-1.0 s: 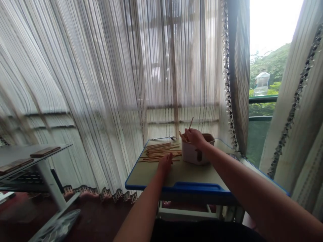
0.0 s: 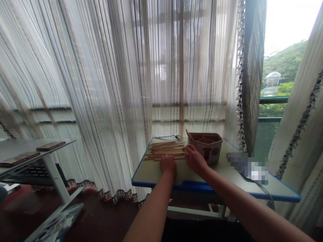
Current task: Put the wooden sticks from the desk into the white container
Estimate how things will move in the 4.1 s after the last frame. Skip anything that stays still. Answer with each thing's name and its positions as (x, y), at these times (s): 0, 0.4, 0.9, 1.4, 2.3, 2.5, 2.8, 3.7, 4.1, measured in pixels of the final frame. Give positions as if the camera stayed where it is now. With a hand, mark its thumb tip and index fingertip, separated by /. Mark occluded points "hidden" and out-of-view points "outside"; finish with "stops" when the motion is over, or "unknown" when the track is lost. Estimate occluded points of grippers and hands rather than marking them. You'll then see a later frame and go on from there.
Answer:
thin wooden stick: (175, 158) (177, 160) (182, 162) (189, 160) (192, 157) (192, 157) (192, 157) (182, 161) (202, 127)
left hand: (173, 159)/(173, 160) (174, 160)/(174, 159) (179, 163)/(178, 162) (176, 160)/(176, 160) (176, 160)/(177, 158) (176, 159)/(177, 159) (176, 159)/(177, 159) (170, 157)/(172, 155) (173, 156)/(174, 155)
right hand: (187, 154)/(183, 150) (188, 165)/(187, 164) (189, 164)/(188, 164) (204, 155)/(202, 155) (212, 156)/(209, 155) (212, 156)/(209, 154) (212, 156)/(209, 154) (190, 165)/(188, 166) (204, 143)/(201, 140)

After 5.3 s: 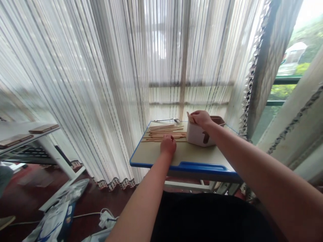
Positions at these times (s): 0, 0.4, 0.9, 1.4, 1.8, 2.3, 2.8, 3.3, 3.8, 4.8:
thin wooden stick: hidden hidden hidden (171, 143) (171, 142) (177, 141) (187, 139) (186, 139) (191, 139) (180, 142)
left hand: (172, 140)/(173, 139) (171, 141)/(170, 139) (174, 143)/(172, 143) (173, 142)/(171, 141) (173, 140)/(171, 137) (178, 141)/(179, 139) (181, 141)/(180, 140) (182, 141)/(181, 141) (175, 141)/(176, 140) (167, 139)/(166, 134)
right hand: (192, 116)/(191, 116) (200, 130)/(201, 125) (191, 144)/(192, 138) (194, 143)/(194, 139) (194, 144)/(194, 138) (193, 143)/(194, 135) (201, 139)/(198, 138) (200, 139)/(197, 139) (210, 138)/(205, 138) (191, 145)/(191, 146)

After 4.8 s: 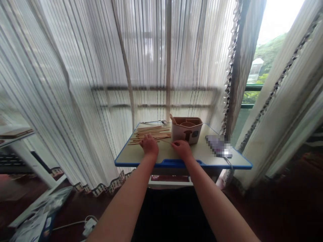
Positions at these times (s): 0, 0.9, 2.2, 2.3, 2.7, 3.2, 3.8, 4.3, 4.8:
thin wooden stick: (164, 141) (194, 110) (171, 115) (171, 116) hidden hidden hidden hidden hidden
thin wooden stick: hidden (139, 149) (139, 149) (139, 149) (139, 149) (139, 149) (139, 149) (146, 150) (168, 140)
left hand: (151, 138)/(151, 135) (158, 139)/(155, 138) (158, 141)/(157, 139) (158, 141)/(157, 140) (158, 141)/(157, 140) (158, 141)/(157, 141) (157, 139)/(159, 139) (153, 139)/(156, 138) (161, 142)/(161, 141)
right hand: (173, 143)/(173, 144) (189, 121)/(189, 120) (171, 111)/(169, 108) (169, 112)/(166, 111) (171, 114)/(172, 117) (171, 113)/(174, 110) (172, 124)/(173, 117) (164, 147)/(164, 147) (183, 135)/(183, 135)

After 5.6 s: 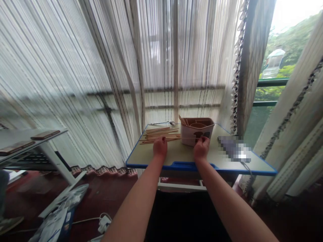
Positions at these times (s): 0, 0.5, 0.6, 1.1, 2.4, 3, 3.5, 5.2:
thin wooden stick: (181, 139) (181, 138) (180, 138) (179, 138) (172, 134) (186, 132) (192, 133) (180, 117)
left hand: (164, 139)/(165, 138) (173, 143)/(173, 141) (173, 143)/(173, 140) (173, 141)/(173, 141) (171, 138)/(170, 142) (171, 139)/(170, 145) stops
right hand: (202, 139)/(201, 137) (193, 137)/(192, 136) (191, 138)/(190, 136) (186, 141)/(186, 137) (180, 146)/(178, 146) (182, 142)/(180, 143) (186, 140)/(183, 141) (179, 111)/(182, 119)

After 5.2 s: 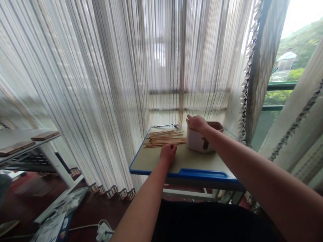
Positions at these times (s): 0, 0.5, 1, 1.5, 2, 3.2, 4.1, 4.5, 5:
thin wooden stick: hidden hidden hidden (179, 152) (179, 145) (176, 149) (177, 147) (176, 146) (213, 119)
left hand: (176, 145)/(175, 149) (172, 149)/(170, 147) (173, 150)/(171, 148) (175, 150)/(176, 149) (174, 149)/(173, 147) (168, 146)/(167, 141) (168, 146)/(165, 142) (169, 145)/(167, 137) (173, 148)/(172, 143)
right hand: (187, 115)/(189, 123) (187, 150)/(186, 148) (185, 149)/(186, 153) (185, 151)/(184, 149) (191, 145)/(188, 144) (186, 153)/(185, 154) (187, 152)/(186, 152) (186, 152)/(186, 153) (213, 125)/(208, 125)

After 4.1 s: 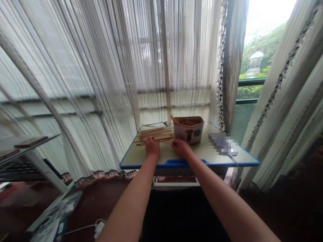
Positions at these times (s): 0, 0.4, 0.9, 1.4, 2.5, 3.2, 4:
thin wooden stick: (164, 142) (163, 141) (191, 114) (180, 112) hidden hidden hidden
thin wooden stick: hidden hidden hidden hidden (159, 141) (163, 144) (168, 140)
left hand: (156, 141)/(153, 138) (157, 140)/(154, 134) (160, 143)/(159, 139) (161, 144)/(161, 143) stops
right hand: (173, 146)/(172, 146) (171, 145)/(172, 146) (190, 119)/(188, 120) (175, 116)/(177, 121) (174, 145)/(172, 141) (175, 143)/(174, 144) (183, 139)/(183, 136)

